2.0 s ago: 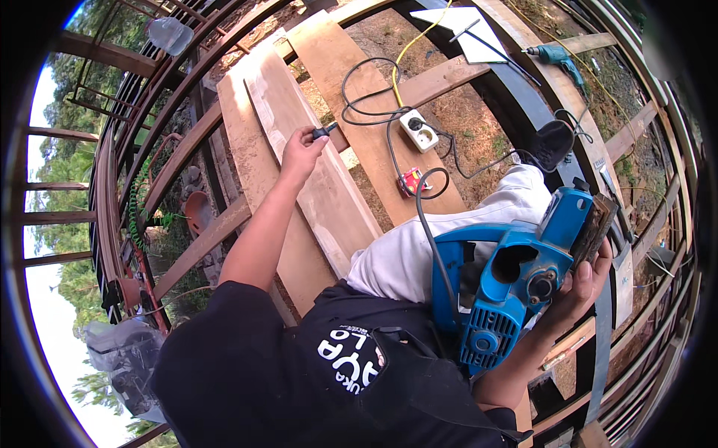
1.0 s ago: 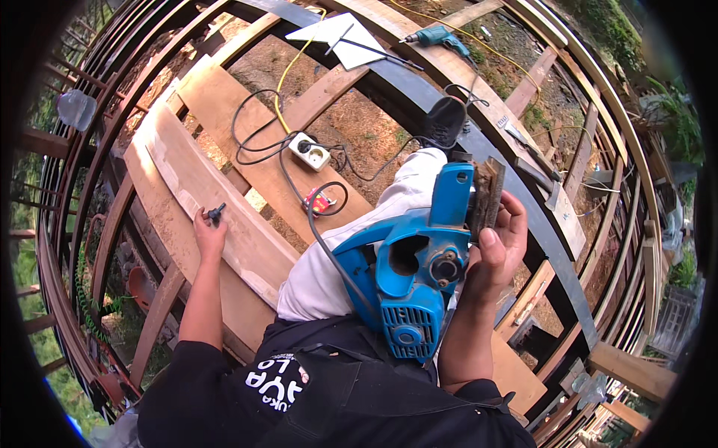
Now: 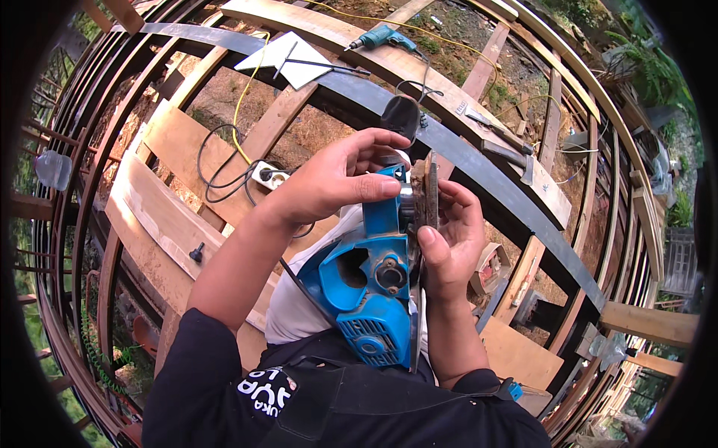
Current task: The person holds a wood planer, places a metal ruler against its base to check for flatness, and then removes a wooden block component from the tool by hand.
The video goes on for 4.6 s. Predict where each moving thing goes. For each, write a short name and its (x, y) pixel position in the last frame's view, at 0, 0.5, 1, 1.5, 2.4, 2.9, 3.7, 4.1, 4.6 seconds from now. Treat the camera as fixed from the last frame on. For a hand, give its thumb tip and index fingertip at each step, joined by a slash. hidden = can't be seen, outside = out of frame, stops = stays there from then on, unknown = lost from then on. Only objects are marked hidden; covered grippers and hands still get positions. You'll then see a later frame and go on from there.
blue electric planer: (365, 278) (402, 272) (419, 294) stops
base plate with wooden block and metal tube: (426, 196) (466, 179) (464, 167) (465, 143) (450, 133) (452, 136) (463, 140) (462, 144) (462, 147)
brown square gasket with hole: hidden (462, 177) (462, 164) (460, 141) (445, 129) (447, 132) (455, 137) (454, 141) (454, 144)
left hand: (399, 188)/(407, 144) (389, 184)/(404, 147) (395, 147)/(404, 121) (428, 165)/(424, 137) (414, 133)/(429, 136) (413, 140)/(416, 132) (435, 176)/(444, 123) (429, 168)/(436, 112) (439, 179)/(457, 95)
right hand: (428, 229)/(445, 181) (501, 210)/(470, 170) (494, 195)/(459, 149) (468, 178)/(477, 129) (455, 167)/(459, 122) (463, 169)/(456, 122) (442, 179)/(474, 123) (441, 175)/(478, 128) (440, 181)/(478, 130)

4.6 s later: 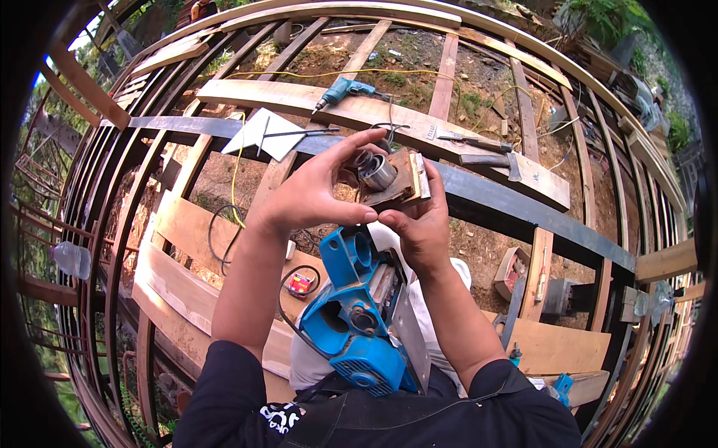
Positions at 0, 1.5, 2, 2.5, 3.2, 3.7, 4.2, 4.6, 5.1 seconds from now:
base plate with wooden block and metal tube: (396, 178) (416, 176) (418, 172) (421, 171) (399, 173) (402, 174) (409, 180) (410, 175) (410, 170)
brown square gasket with hole: (388, 178) (411, 175) (412, 169) (411, 168) (387, 167) (380, 166) (364, 134) (189, 240) (206, 309)
left hand: (376, 213)/(381, 135) (377, 171)/(378, 154) (384, 187)/(382, 176) (387, 196)/(381, 172) (379, 200)/(394, 127) (375, 200)/(405, 132) (364, 174)/(368, 97) (209, 241)/(181, 221) (212, 307)/(188, 307)
right hand: (383, 214)/(416, 155) (433, 194)/(418, 156) (408, 192)/(435, 154) (407, 196)/(441, 158) (388, 204)/(414, 150) (391, 206)/(417, 150) (407, 197)/(417, 157) (422, 187)/(409, 161) (410, 184)/(403, 163)

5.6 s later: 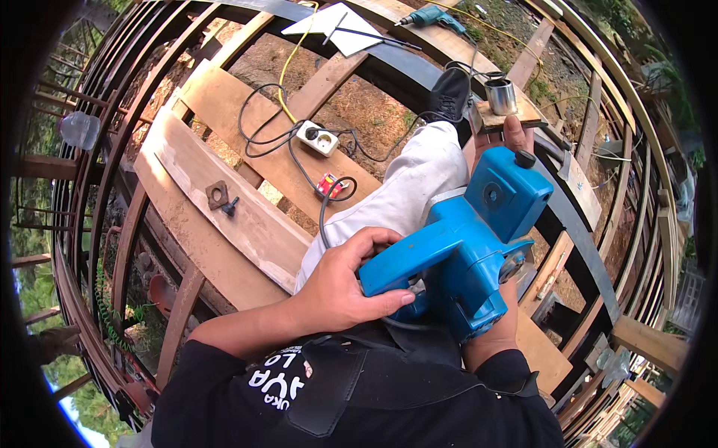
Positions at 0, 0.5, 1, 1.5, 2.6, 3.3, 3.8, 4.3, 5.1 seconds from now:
blue electric planer: (466, 252) (433, 253) (250, 229) (271, 245) (357, 299) stops
base plate with wooden block and metal tube: (504, 110) (483, 91) (523, 158) (503, 203) (482, 225) (485, 225) (486, 224) (478, 219) (470, 228)
left hand: (407, 305)/(401, 243) (367, 246)/(372, 218) (207, 234)/(203, 218) (256, 241)/(248, 238) (482, 251)/(499, 182) (492, 244)/(499, 187) (493, 240)/(499, 185) (487, 233)/(491, 177) (461, 173)/(471, 177)
right hand: (516, 130)/(508, 109) (500, 99)/(486, 90) (560, 193)/(521, 123) (548, 225)/(490, 169) (464, 264)/(478, 198) (470, 255)/(483, 200) (485, 257)/(484, 197) (476, 245)/(477, 194) (511, 239)/(459, 198)

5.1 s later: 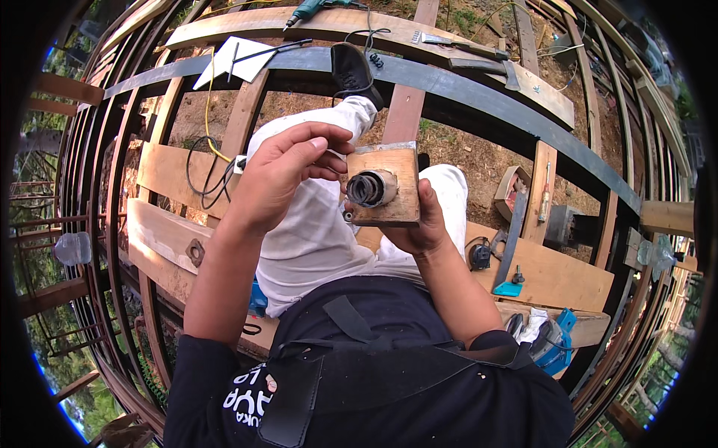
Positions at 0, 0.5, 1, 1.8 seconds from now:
base plate with wooden block and metal tube: (383, 185) (393, 197) (376, 192) (371, 179)
left hand: (319, 140)/(344, 135) (353, 207)/(383, 152) (335, 195)/(379, 142) (350, 206)/(366, 175)
right hand: (430, 176)/(364, 160) (423, 170)/(368, 170) (427, 178)/(372, 179) (403, 200)/(375, 187)

